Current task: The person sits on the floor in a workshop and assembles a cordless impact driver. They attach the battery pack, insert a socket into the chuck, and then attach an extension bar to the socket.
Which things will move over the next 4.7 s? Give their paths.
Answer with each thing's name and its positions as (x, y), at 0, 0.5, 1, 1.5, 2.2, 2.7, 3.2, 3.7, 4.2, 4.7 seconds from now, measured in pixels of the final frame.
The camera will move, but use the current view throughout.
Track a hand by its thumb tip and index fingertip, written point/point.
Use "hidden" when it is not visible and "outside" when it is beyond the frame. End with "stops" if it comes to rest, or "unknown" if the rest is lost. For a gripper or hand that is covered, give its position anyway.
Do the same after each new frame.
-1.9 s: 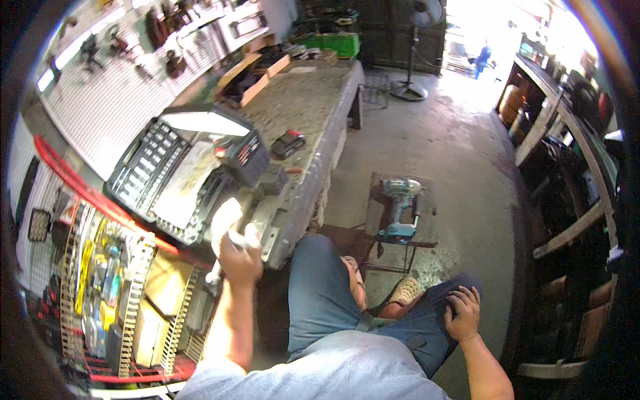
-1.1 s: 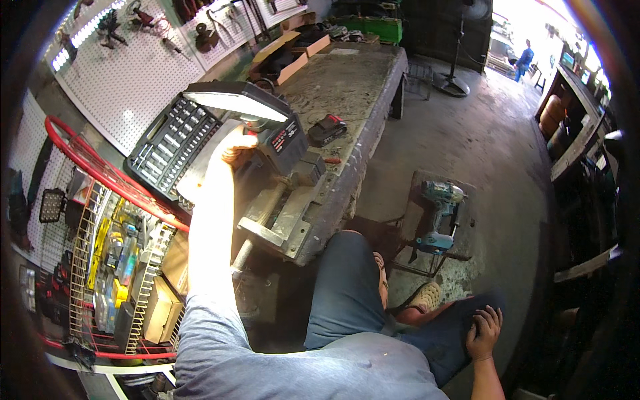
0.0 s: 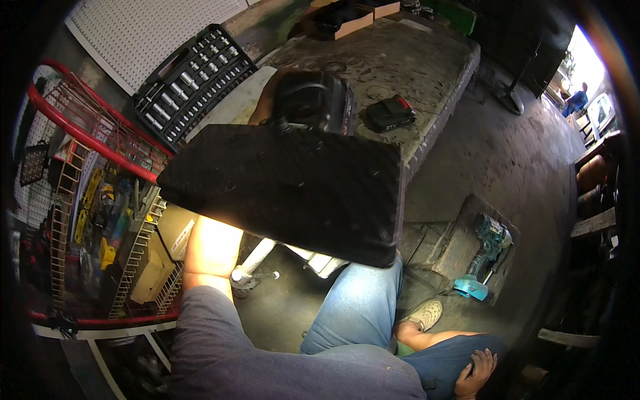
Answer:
black LED work light: (295, 160) (335, 93) (308, 77) (330, 81) (342, 91) stops
teal cordless impact driver: (484, 254) (484, 254) (484, 254) (484, 254) (484, 254) (475, 249) (488, 242) (503, 246) (471, 254) (466, 253)
left hand: (285, 158)/(281, 129) (345, 105)/(328, 89) (323, 83)/(303, 66) (337, 95)/(320, 74) (401, 232)/(402, 204) (472, 239)/(474, 207) (474, 226)/(471, 205) (467, 213)/(464, 198) (447, 300)/(443, 254) (442, 287)/(440, 251)
right hand: (468, 364)/(473, 354) (464, 365)/(468, 358) (463, 365)/(466, 360) (463, 364)/(467, 361) (492, 308)/(500, 293) (461, 297)/(472, 276) (503, 275)/(508, 253) (506, 271)/(507, 252) (452, 296)/(459, 278) (480, 265)/(502, 252)

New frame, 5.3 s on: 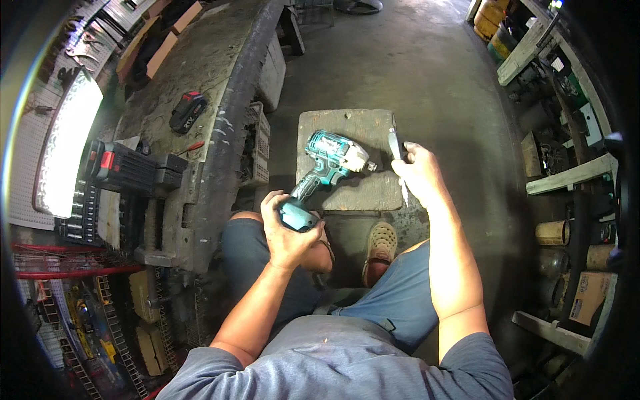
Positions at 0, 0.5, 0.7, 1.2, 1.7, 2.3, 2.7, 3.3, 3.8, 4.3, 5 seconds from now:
teal cordless impact driver: (320, 174) (324, 179) (326, 180) (329, 182) (330, 179) (331, 172) (333, 173) (333, 169) (331, 171) (331, 171) (342, 181)
slim gray electric screwdriver: (398, 160) (397, 143) (398, 144) (349, 203) (334, 219) (358, 192) (345, 191) (349, 189) (350, 195) (348, 201) (405, 136)
left hand: (319, 223)/(286, 196) (324, 229)/(291, 204) (330, 230)/(295, 207) (333, 233)/(300, 207) (332, 231)/(301, 202) (327, 217)/(299, 181) (334, 216)/(307, 183) (334, 216)/(308, 182) (333, 217)/(307, 183) (333, 216)/(306, 184) (343, 254)/(311, 198)
right hand: (396, 164)/(400, 150) (396, 152)/(399, 137) (396, 150)/(393, 135) (343, 218)/(335, 196) (333, 225)/(320, 223) (340, 207)/(339, 202) (338, 210)/(336, 199) (345, 205)/(334, 190) (345, 211)/(335, 204) (341, 215)/(329, 207) (403, 147)/(407, 140)

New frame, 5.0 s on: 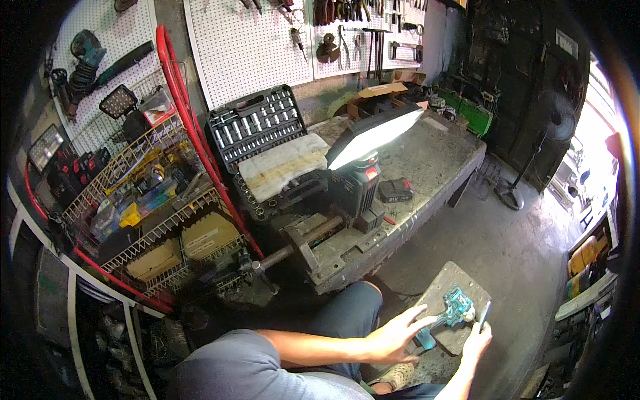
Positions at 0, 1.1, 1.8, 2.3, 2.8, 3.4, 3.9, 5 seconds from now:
white foam sheet with tape stripe: (284, 164) (272, 86) (266, 73) (280, 72) (329, 152) stops
left hand: (413, 357)/(435, 314) (227, 112)/(225, 111) (218, 88)/(215, 87) (257, 108)/(253, 106) (316, 178)/(315, 175) (257, 176)/(249, 172) (261, 178)/(247, 175) (272, 214)/(263, 202)
right hand: (478, 323)/(481, 321) (478, 338)/(488, 330) (473, 332)/(481, 327) stops

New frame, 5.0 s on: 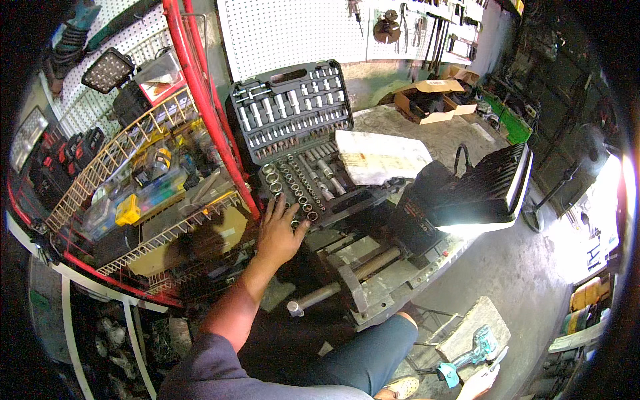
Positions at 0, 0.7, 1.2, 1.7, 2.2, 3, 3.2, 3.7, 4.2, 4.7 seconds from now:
large chrome socket: (268, 170) (268, 170) (269, 159) (271, 148) (272, 138) (279, 157) (279, 173) (275, 175) (272, 182) hidden
left hand: (306, 223)/(295, 205) (300, 244)/(299, 229) (283, 184)/(285, 177) (268, 172)/(269, 168) (263, 129)/(263, 124) (275, 143)/(277, 138) (273, 158)/(274, 153) (274, 158)/(271, 157) (271, 167)/(272, 163) (273, 179)/(275, 176)
right hand: (482, 367)/(494, 362) (486, 368)/(496, 362) (488, 369)/(499, 363) (488, 369)/(498, 363) (484, 366)/(490, 363) (479, 366)/(498, 354) (483, 365)/(502, 352) (487, 369)/(497, 364) stops

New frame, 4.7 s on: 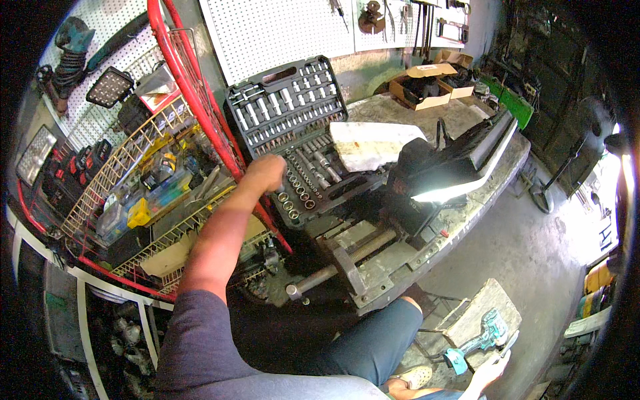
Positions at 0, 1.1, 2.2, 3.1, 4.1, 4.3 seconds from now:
slim gray electric screwdriver: (508, 344) (510, 344) (571, 302) (477, 186) (443, 173) (443, 169)
left hand: (274, 174)/(276, 170) (271, 178)/(273, 175) (317, 245)/(316, 236) (354, 280)/(341, 262) (358, 296)/(345, 275) (360, 291)/(344, 270)
right hand: (499, 356)/(509, 350) (500, 356)/(509, 350) (567, 315)/(565, 308) (479, 195)/(480, 191) (449, 177)/(451, 166) (448, 175)/(448, 161)

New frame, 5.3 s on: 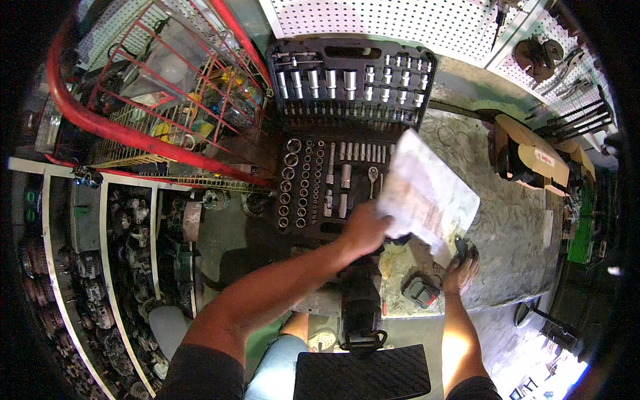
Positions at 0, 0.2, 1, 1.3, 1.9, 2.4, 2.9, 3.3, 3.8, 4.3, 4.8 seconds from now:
white foam sheet with tape stripe: (427, 194) (502, 226) (501, 271) (501, 271) (498, 278) (452, 152) (452, 176) stops
left hand: (397, 221)/(391, 209) (464, 280)/(478, 263) (449, 309)/(470, 290) (445, 309)/(465, 290) (440, 309)/(456, 296) (403, 179)/(401, 177) (378, 229)/(377, 227) (390, 235)/(399, 220) (368, 235)/(377, 231) (376, 231)/(377, 225) (384, 229)/(382, 227)
right hand: (458, 255)/(472, 246) (457, 257)/(472, 249) (450, 264)/(465, 255) (450, 266)/(464, 256) (453, 266)/(468, 256) (454, 260)/(466, 247) stops

